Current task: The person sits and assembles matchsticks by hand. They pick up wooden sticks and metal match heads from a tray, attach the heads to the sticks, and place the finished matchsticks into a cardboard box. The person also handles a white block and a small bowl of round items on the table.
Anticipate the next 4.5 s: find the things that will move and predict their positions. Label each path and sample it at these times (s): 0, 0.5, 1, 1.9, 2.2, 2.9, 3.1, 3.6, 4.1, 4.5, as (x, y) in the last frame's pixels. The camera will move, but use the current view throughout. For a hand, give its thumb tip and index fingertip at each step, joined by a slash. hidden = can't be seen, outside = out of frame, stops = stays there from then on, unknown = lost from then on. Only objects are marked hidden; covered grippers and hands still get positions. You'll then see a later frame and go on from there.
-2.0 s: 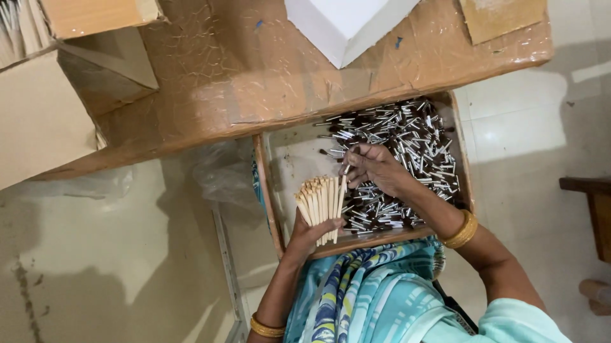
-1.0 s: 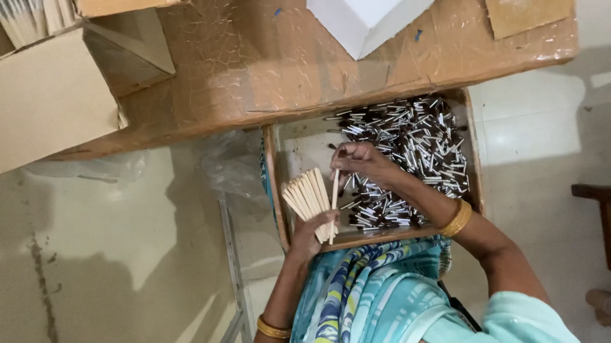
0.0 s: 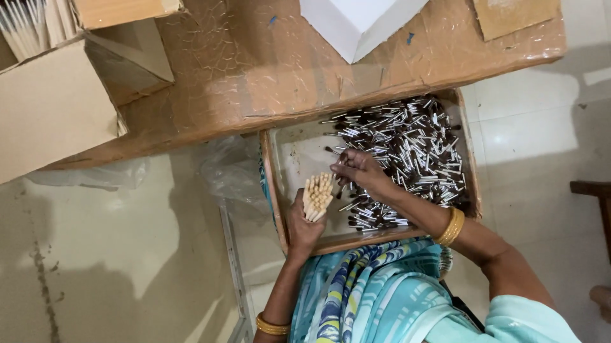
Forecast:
bundle of wooden sticks: (318, 196) (294, 203) (293, 198) (295, 199) (292, 201) (301, 201) (299, 202) (303, 196) (312, 201) (294, 201)
dark brush head with metal ferrule: (341, 164) (299, 148) (299, 148) (299, 148) (299, 148) (299, 148) (299, 148) (299, 148) (299, 148) (294, 144)
dark brush head with metal ferrule: hidden hidden hidden hidden (332, 148) (340, 156) (342, 161) (339, 169) (307, 174) (307, 174)
single wooden stick: hidden hidden (319, 195) (314, 195) (311, 195) (327, 198) (325, 200) (324, 206) (301, 200) (301, 200)
left hand: (324, 208)/(316, 190) (315, 206)/(302, 197) (315, 205)/(309, 196) (316, 206)/(309, 197) (313, 207)/(309, 199) (324, 214)/(322, 200) (324, 215)/(322, 200) (327, 211)/(322, 194) (309, 218)/(300, 196) (312, 215)/(306, 207)
right hand: (334, 168)/(336, 169) (326, 149)/(322, 149) (338, 154)/(334, 149) (342, 157)/(339, 153) (337, 152)/(337, 145) (342, 152)/(337, 157) (342, 154)/(339, 158) (340, 169)/(339, 171) (321, 157)/(325, 158) (310, 148)/(308, 145)

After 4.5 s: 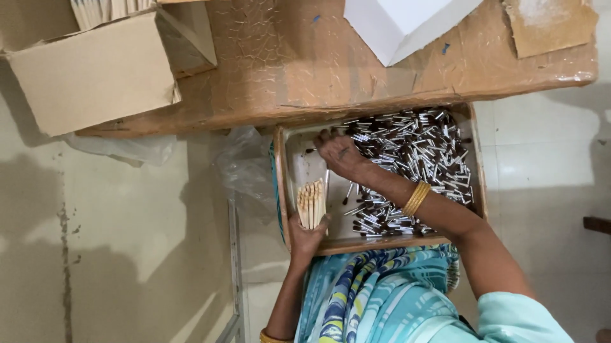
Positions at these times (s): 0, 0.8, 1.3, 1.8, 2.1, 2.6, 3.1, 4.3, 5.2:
bundle of wooden sticks: (311, 203) (311, 203) (322, 205) (327, 207) (346, 209) (315, 203) (321, 207) (310, 212) (323, 201)
dark brush head with metal ferrule: (321, 145) (353, 156) (362, 167) (358, 166) (361, 168) (336, 101) (285, 13) stops
left hand: (328, 218)/(322, 210) (337, 218)/(331, 202) (345, 221)/(338, 203) (348, 215)/(340, 199) (352, 212)/(344, 195) (336, 215)/(328, 203) (335, 223)/(331, 211) (329, 226)/(325, 214) (345, 213)/(344, 207)
right hand: (330, 153)/(329, 150) (360, 151)/(353, 155) (361, 168)/(362, 170) (351, 175)/(351, 172) (353, 170)/(356, 171) (327, 107)/(323, 101) (404, 317)/(364, 303) (345, 145)/(348, 139) (365, 168)/(361, 172)

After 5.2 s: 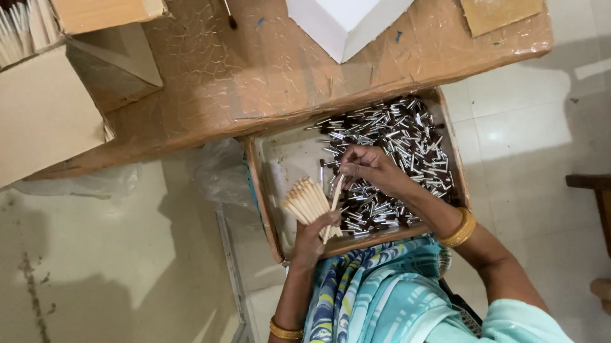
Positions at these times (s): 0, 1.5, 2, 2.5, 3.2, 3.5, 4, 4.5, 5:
bundle of wooden sticks: (309, 204) hidden hidden hidden (303, 208) (303, 212) (333, 210) (307, 216) (308, 211)
right hand: (345, 165)/(343, 170) (336, 180)/(340, 179) (361, 194)/(347, 188) (339, 213)/(324, 206) (343, 178)/(340, 180) (341, 171)/(337, 172) (342, 172)/(344, 171) (332, 137)/(330, 130) (347, 168)/(343, 171)

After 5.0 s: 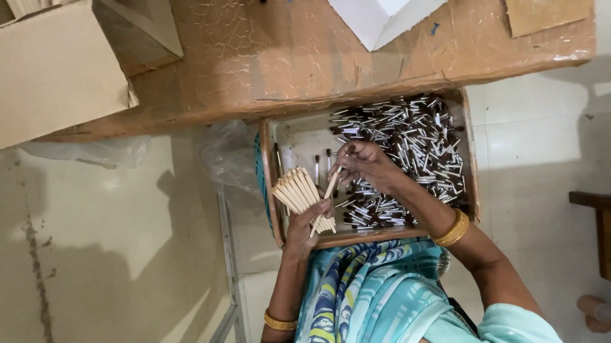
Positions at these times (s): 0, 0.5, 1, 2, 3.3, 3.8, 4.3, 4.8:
bundle of wooden sticks: (301, 195) (322, 197) (300, 203) (305, 205) (303, 199) (308, 209) (298, 197) (320, 205)
left hand: (325, 205)/(322, 192) (327, 201)/(324, 184) (320, 215)/(314, 208) (316, 207)/(307, 194) (327, 209)/(323, 199) (324, 217)/(316, 204) (321, 203)/(317, 194) (331, 205)/(324, 198)
right hand: (344, 157)/(340, 159) (336, 161)/(334, 162) (354, 187)/(344, 179) (343, 164)/(337, 157) (349, 174)/(348, 176) (347, 147)/(346, 138) (345, 149)/(341, 150) (339, 164)/(339, 169)

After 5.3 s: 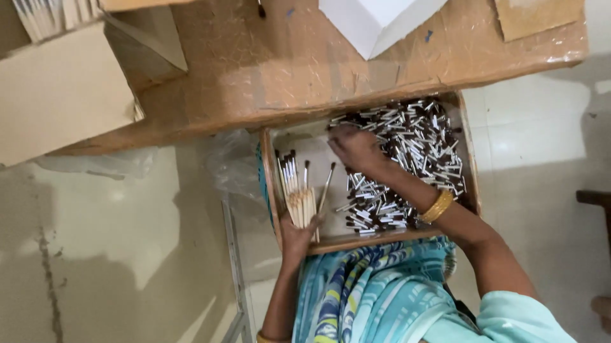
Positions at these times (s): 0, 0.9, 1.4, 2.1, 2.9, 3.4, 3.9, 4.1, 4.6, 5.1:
bundle of wooden sticks: (302, 207) (312, 199) (304, 211) (307, 195) (295, 201) (299, 197) (304, 206) (295, 199) (304, 192) (299, 204)
left hand: (322, 220)/(315, 215) (331, 203)/(318, 188) (322, 216)/(315, 209) (330, 200)/(327, 192) (319, 205)/(313, 197) (322, 201)/(318, 193) (317, 209)/(307, 199) (317, 202)/(306, 191) (328, 196)/(326, 187) (319, 209)/(314, 204)
right hand: (333, 145)/(336, 138) (340, 172)/(340, 173) (353, 141)/(353, 137) (350, 163)/(348, 163) (338, 140)/(332, 127) (337, 163)/(336, 166) (310, 135)/(319, 137) (319, 135)/(323, 133) (342, 159)/(339, 161) (330, 135)/(327, 131)

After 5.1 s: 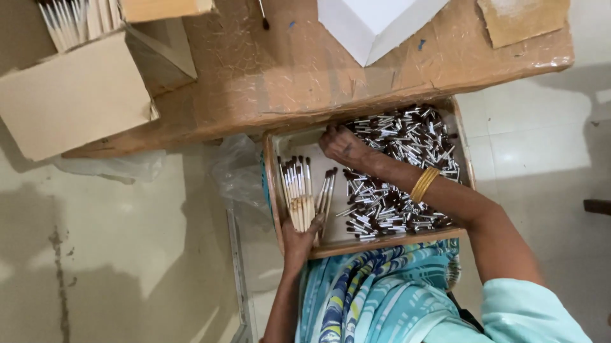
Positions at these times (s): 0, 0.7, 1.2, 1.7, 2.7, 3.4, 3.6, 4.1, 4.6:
bundle of wooden sticks: (302, 212) (302, 200) (307, 217) (307, 200) (306, 205) (336, 217) (310, 218) (301, 205) (324, 216)
left hand: (321, 218)/(316, 213) (325, 202)/(322, 196) (324, 223)/(319, 216) (327, 204)/(322, 198) (331, 212)/(332, 206) (339, 221)/(333, 209) (322, 220)/(316, 209) (321, 207)/(322, 200) (329, 216)/(325, 205)
right hand: (332, 146)/(329, 143) (340, 167)/(337, 169) (348, 157)/(345, 151) (343, 159)/(341, 158) (358, 169)/(357, 172) (344, 181)/(344, 184) (349, 159)/(343, 151) (345, 164)/(341, 162) (335, 174)/(332, 178)

